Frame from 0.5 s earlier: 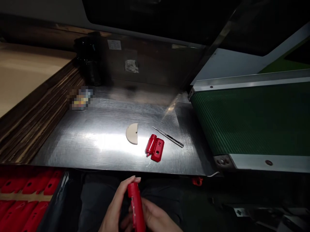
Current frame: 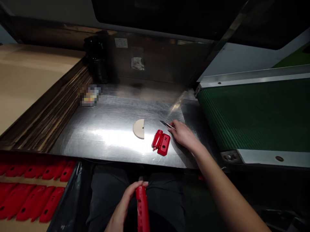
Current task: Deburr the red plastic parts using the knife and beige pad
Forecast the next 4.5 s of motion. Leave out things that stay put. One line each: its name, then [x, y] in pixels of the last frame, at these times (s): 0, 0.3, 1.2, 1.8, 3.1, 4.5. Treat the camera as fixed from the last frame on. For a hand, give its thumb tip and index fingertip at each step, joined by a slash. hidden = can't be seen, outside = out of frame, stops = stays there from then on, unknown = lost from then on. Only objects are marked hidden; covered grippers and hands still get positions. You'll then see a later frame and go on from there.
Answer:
red plastic part: [142, 209] [134, 231] outside outside outside outside
metal utility knife: [173, 129] [186, 154] hidden hidden hidden hidden
left hand: [144, 218]/[143, 183] [132, 209]/[140, 205] outside/[134, 218] outside/[137, 215] outside/[142, 226] outside/[141, 222]
right hand: [171, 127]/[171, 127] [177, 148]/[175, 146] [142, 224]/outside outside outside outside

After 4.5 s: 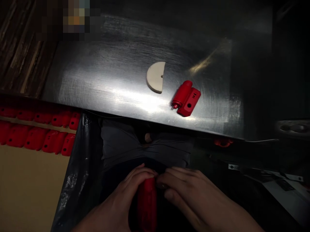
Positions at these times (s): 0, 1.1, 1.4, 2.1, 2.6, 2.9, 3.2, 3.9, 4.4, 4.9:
red plastic part: [147, 205] [146, 200] [146, 201] [147, 204] [147, 204] [147, 204] [147, 205] [147, 204] [146, 194] [104, 159]
left hand: outside/[152, 176] outside/[147, 172] outside/[148, 172] outside/[149, 175] outside/[150, 175] outside/[149, 175] outside/[148, 174] outside/[150, 176] outside/[152, 169] [93, 195]/[99, 126]
right hand: [164, 191]/[160, 193] [158, 185]/[160, 194] [156, 188]/[160, 196] [157, 189]/[159, 199] [160, 180]/[166, 196] [157, 185]/[161, 198] [157, 186]/[158, 196] [156, 187]/[162, 201] [188, 156]/[183, 169] [213, 84]/[215, 77]

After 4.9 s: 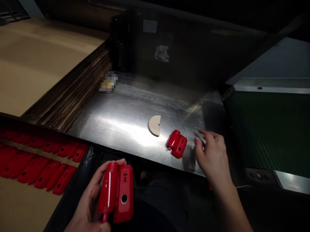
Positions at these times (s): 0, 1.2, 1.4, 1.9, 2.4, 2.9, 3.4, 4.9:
red plastic part: [116, 192] [122, 146] [123, 145] [122, 144] [122, 145] [119, 144] [123, 135] [121, 123]
metal utility knife: [203, 142] [212, 149] [212, 149] [212, 149] [212, 149] [212, 149] [212, 149] [207, 144]
beige half-round pad: [155, 125] [142, 146] [143, 144] [141, 145] [142, 145] [144, 136] [146, 140] [146, 140]
left hand: [110, 223]/[113, 161] [133, 154]/[113, 139] [133, 153]/[114, 139] [133, 153]/[114, 140] [132, 153]/[114, 139] [122, 150]/[111, 136] [125, 147]/[117, 120] unknown
right hand: [193, 137]/[195, 130] [141, 153]/[141, 153] [142, 153]/[141, 153] [140, 154]/[140, 155] [141, 154]/[141, 153] [144, 140]/[147, 139] [166, 153]/[167, 145] [205, 147]/[205, 147]

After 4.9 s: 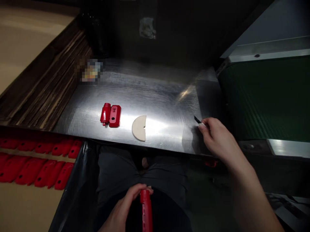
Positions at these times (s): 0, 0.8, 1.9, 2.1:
red plastic part: hidden [143, 229] outside outside
right hand: [200, 127]/[200, 128] [153, 209]/[153, 222] [154, 221]/[153, 223] [154, 221]/[155, 229]

